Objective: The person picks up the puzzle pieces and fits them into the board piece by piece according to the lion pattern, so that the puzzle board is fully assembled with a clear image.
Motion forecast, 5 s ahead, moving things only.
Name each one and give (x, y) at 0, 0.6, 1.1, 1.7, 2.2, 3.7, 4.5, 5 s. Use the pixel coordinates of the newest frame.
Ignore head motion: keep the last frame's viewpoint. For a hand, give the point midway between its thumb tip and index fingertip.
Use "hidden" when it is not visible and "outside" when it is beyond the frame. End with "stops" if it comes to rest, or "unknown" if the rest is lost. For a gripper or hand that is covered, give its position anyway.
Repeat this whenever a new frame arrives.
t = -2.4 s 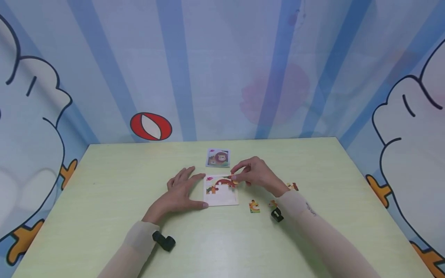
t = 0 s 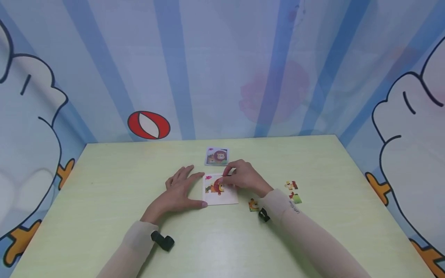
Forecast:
puzzle piece with lion cheek and dark edge: (291, 185) (291, 185) (291, 185) (292, 184) (292, 185) (272, 180) (234, 184) (228, 186)
right hand: (221, 176) (241, 169) (266, 168) (283, 175) (286, 181) (271, 173) (235, 176) (229, 179)

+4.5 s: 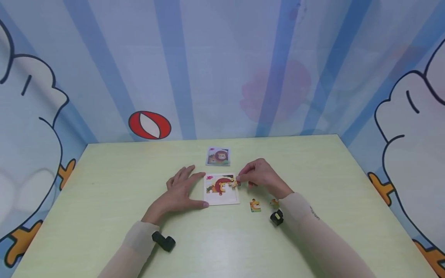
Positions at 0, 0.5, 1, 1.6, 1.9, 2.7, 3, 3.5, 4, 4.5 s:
right hand: (236, 176) (230, 179) (230, 180) (234, 177) (245, 183) (253, 199) (252, 200) (252, 200) (253, 197) (249, 193)

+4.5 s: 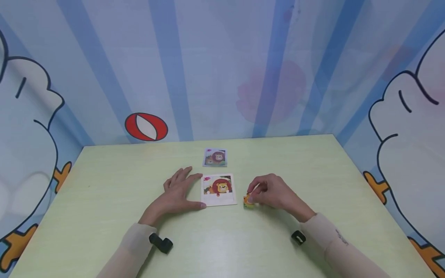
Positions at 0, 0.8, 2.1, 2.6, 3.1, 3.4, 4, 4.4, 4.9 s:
orange lion cub puzzle piece: (248, 201) (229, 194) (208, 196) stops
right hand: (246, 193) (227, 185) (208, 188) (209, 190) (209, 190) (209, 189) (225, 183) (246, 183) (259, 189)

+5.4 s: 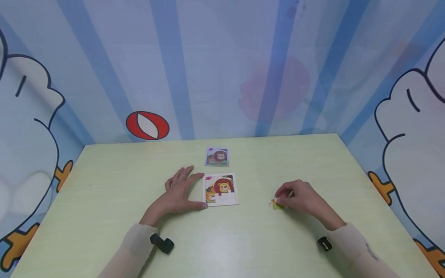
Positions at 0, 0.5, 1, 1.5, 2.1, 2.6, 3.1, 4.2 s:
orange and green puzzle piece with lion body: (277, 204) (276, 204) (270, 200) (253, 193) (231, 191) (223, 195) (219, 197) (220, 197)
right hand: (272, 195) (273, 200) (269, 194) (253, 188) (231, 183) (223, 187) stops

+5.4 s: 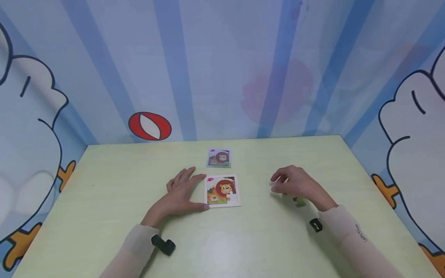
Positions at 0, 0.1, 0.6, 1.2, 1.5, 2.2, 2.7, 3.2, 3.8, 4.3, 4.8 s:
green corner puzzle piece with red tip: (300, 202) (300, 202) (300, 202) (299, 200) (299, 200) (281, 193) (258, 193) (241, 195) (233, 197) stops
right hand: (267, 182) (271, 183) (289, 189) (290, 195) (290, 194) (276, 184) (254, 184) (238, 184) (230, 188) stops

